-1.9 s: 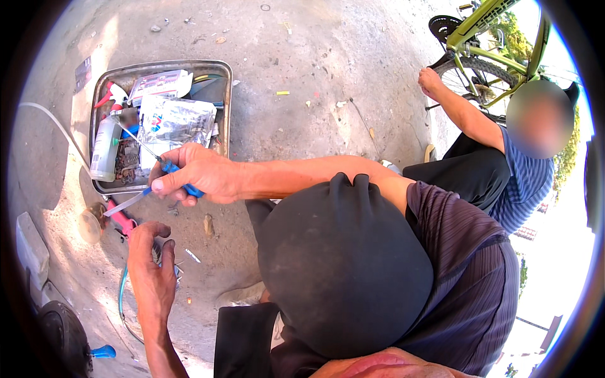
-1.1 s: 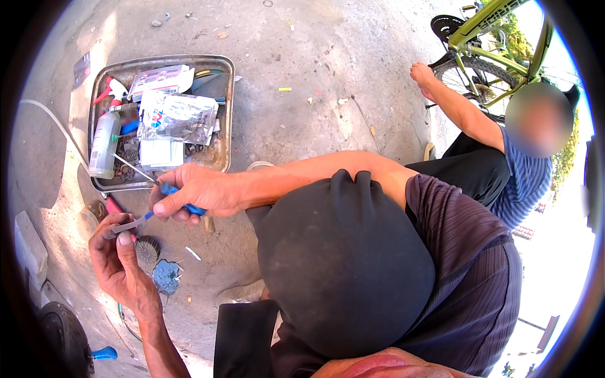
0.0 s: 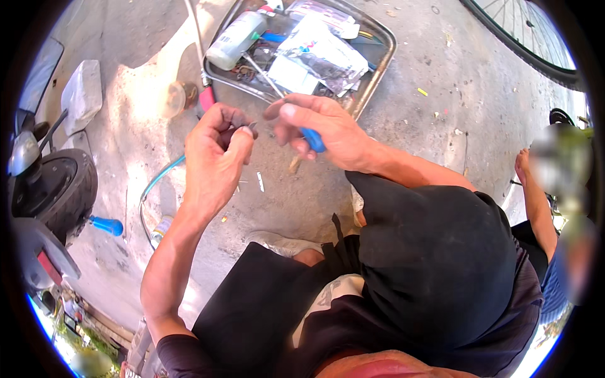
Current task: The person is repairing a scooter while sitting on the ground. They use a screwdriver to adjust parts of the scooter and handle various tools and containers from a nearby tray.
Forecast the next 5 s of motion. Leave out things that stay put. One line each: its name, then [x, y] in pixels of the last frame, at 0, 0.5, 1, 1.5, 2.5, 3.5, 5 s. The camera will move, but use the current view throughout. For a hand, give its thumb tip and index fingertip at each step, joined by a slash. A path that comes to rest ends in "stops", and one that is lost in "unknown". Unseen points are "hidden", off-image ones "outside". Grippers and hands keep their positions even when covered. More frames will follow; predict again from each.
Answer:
blue-handled tire plug insertion tool: [302, 128] [303, 134] [294, 136] [291, 136] [292, 132] [275, 141] [304, 160]
gray rubber tire plug strip: [246, 127] [240, 102] [238, 97] [241, 99] [243, 100] [253, 115] [284, 113]
left hand: [246, 128]/[248, 125] [237, 108]/[238, 101] [225, 104]/[226, 98] [229, 104]/[232, 99] [232, 102]/[237, 100] [243, 113]/[248, 108] [277, 132]/[268, 117]
right hand: [283, 111]/[270, 118] [295, 117]/[278, 134] [284, 140]/[275, 140] [280, 145]/[274, 140] [280, 142]/[275, 137] [273, 143]/[269, 125] [302, 111]/[292, 110]

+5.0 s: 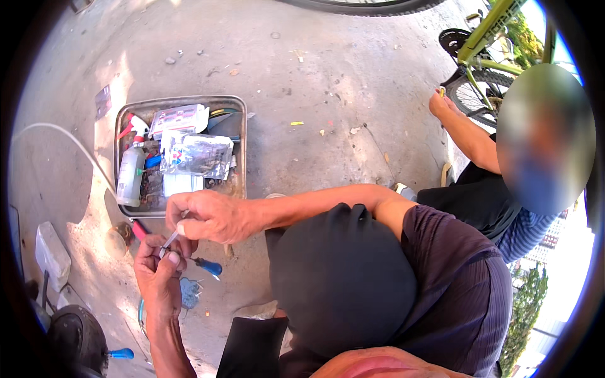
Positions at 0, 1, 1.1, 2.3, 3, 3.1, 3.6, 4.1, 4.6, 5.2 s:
blue-handled tire plug insertion tool: [202, 264] [191, 269] [191, 269] [195, 227] [208, 241] [208, 242] [206, 236] [207, 228] [215, 215] [208, 233]
gray rubber tire plug strip: [171, 239] [166, 228] [166, 228] [181, 223] [180, 220] [181, 219] [185, 221] [187, 217] [177, 173] [167, 206]
blue plastic backing film: hidden hidden hidden hidden hidden hidden hidden hidden [181, 208] [171, 231]
left hand: [172, 256]/[165, 245] [163, 252]/[158, 231] [163, 252]/[159, 231] [177, 245]/[168, 229] [186, 235]/[169, 220] [187, 234]/[170, 217] [184, 232]/[172, 221] [180, 236]/[174, 230] [193, 276]/[198, 272] [180, 247]/[167, 241]
right hand: [179, 232]/[176, 233] [190, 201]/[186, 211] [188, 199]/[182, 210] [181, 229]/[207, 230] [178, 207]/[211, 231] [178, 206]/[205, 232] [178, 208]/[190, 228] [181, 190]/[203, 220] [184, 182]/[218, 210] [172, 223]/[214, 237]

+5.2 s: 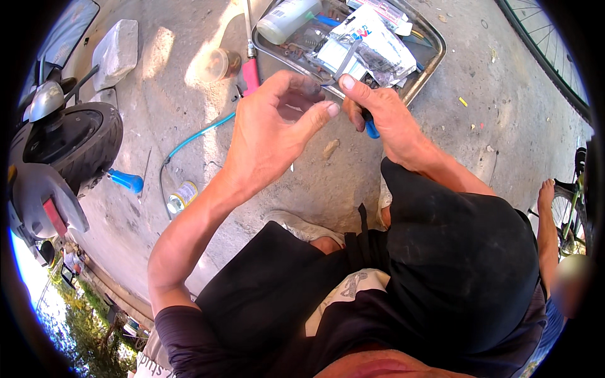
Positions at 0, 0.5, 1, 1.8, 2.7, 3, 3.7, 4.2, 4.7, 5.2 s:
blue-handled tire plug insertion tool: [369, 119] [369, 121] [379, 116] [335, 120] [335, 112] [300, 129] [175, 189] [178, 204] [174, 202] [176, 208]
gray rubber tire plug strip: [346, 61] [349, 65] [373, 51] [306, 97] [272, 81] [240, 123] [151, 204] [170, 215] stops
round glue can cap with brush: [175, 205] [175, 205] [175, 205] [175, 205] [175, 205] [175, 205] [170, 212] [169, 220] [167, 219] [164, 220]
blue plastic backing film: [327, 86] [319, 96] [310, 152] hidden hidden hidden hidden hidden hidden hidden
left hand: [328, 109]/[312, 93] [310, 104]/[310, 101] [299, 154]/[307, 144] [295, 113]/[294, 110] [217, 169]/[210, 146] [173, 205]/[156, 202] [174, 210]/[164, 208] [175, 219]/[162, 219] [174, 216]/[161, 216] [169, 218]/[157, 218]
right hand: [345, 79]/[363, 128] [352, 79]/[371, 131] [379, 60]/[387, 113] [329, 122]/[335, 135] [341, 131]/[319, 108] [318, 144]/[283, 119] [183, 194]/[171, 183] [185, 199]/[178, 199] [170, 205]/[174, 193] [177, 209]/[175, 203]

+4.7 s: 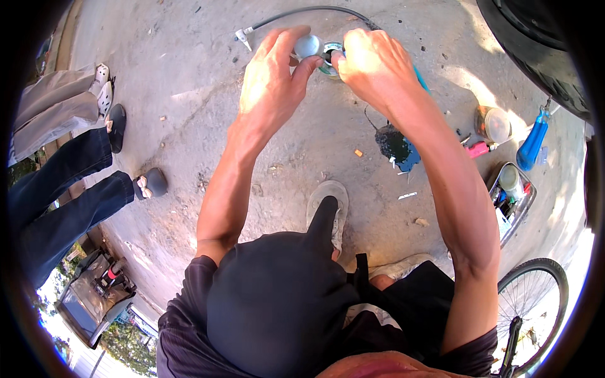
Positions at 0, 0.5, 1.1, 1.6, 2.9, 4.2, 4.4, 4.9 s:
blue-handled tire plug insertion tool: [342, 59] [365, 82] [383, 97] [376, 102] [373, 106] [378, 110] stops
left hand: [319, 61]/[307, 32] [319, 55]/[307, 26] [318, 55]/[305, 24] [321, 54]/[306, 23] [319, 53]/[306, 22] [319, 53]/[302, 22] [317, 51]/[301, 20] [316, 51]/[298, 20]
right hand: [339, 53]/[356, 56] [364, 86]/[373, 80] [373, 111]/[371, 91] [367, 115]/[362, 89] [374, 127]/[364, 95] [373, 128]/[373, 104] [374, 129]/[374, 104] [374, 128]/[369, 101]

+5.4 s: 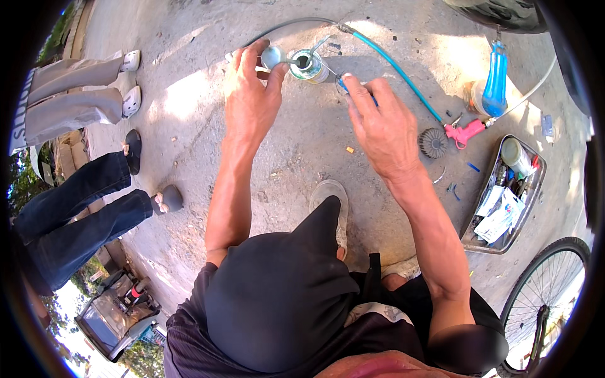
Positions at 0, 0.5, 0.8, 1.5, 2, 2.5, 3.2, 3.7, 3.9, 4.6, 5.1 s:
blue-handled tire plug insertion tool: [344, 85] [365, 84] [402, 95] [520, 158] [537, 174] [475, 108] [477, 105] [493, 112] [490, 104] [485, 72] [489, 60]
gray rubber tire plug strip: [316, 48] [326, 43] [347, 42] [555, 95] [567, 128] [482, 18] [475, 14] [503, 32] [507, 35] [503, 33] [498, 30]
blue-handled tire reamer awl: [495, 80] [495, 80] [495, 80] [493, 100] [437, 205] [455, 268] stops
round glue can cap with brush: [272, 58] [298, 60] [300, 63] [352, 86] [352, 86] hidden hidden hidden hidden hidden hidden
left hand: [284, 68]/[266, 45] [301, 72]/[293, 50] [301, 75]/[295, 51] [505, 43]/[499, 60] [460, 195]/[455, 178] outside outside outside unknown
right hand: [356, 108]/[348, 79] [367, 97]/[371, 78] [412, 98]/[402, 97] [526, 166]/[518, 152] [539, 182]/[537, 154] [477, 119]/[466, 100] [480, 117]/[470, 100] [497, 122]/[485, 106] [488, 108]/[485, 101] [480, 83]/[481, 84] [483, 58]/[474, 67]

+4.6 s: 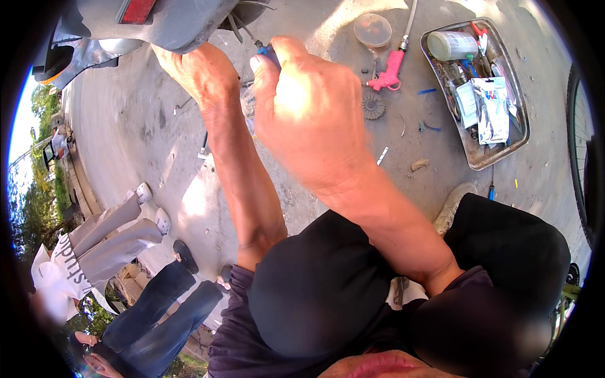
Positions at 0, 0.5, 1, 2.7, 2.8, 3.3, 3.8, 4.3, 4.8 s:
blue-handled tire plug insertion tool: [266, 53] [261, 42] [265, 51] [276, 51] [259, 44] [254, 34] [286, 73] stops
left hand: [184, 10]/[183, 10] [169, 14]/[176, 5] [169, 25]/[183, 21] [182, 28]/[185, 16] [164, 55]/[163, 43] [191, 16]/[181, 9] [203, 25]/[191, 17] [198, 22]/[183, 22] [198, 20]/[186, 20]
right hand: [266, 67]/[279, 59] [250, 51]/[263, 58] [253, 61]/[269, 63] [263, 59]/[267, 54] [246, 49]/[250, 41] [230, 39]/[238, 30] [279, 81]/[278, 68] [284, 80]/[281, 64] [285, 87]/[283, 71]

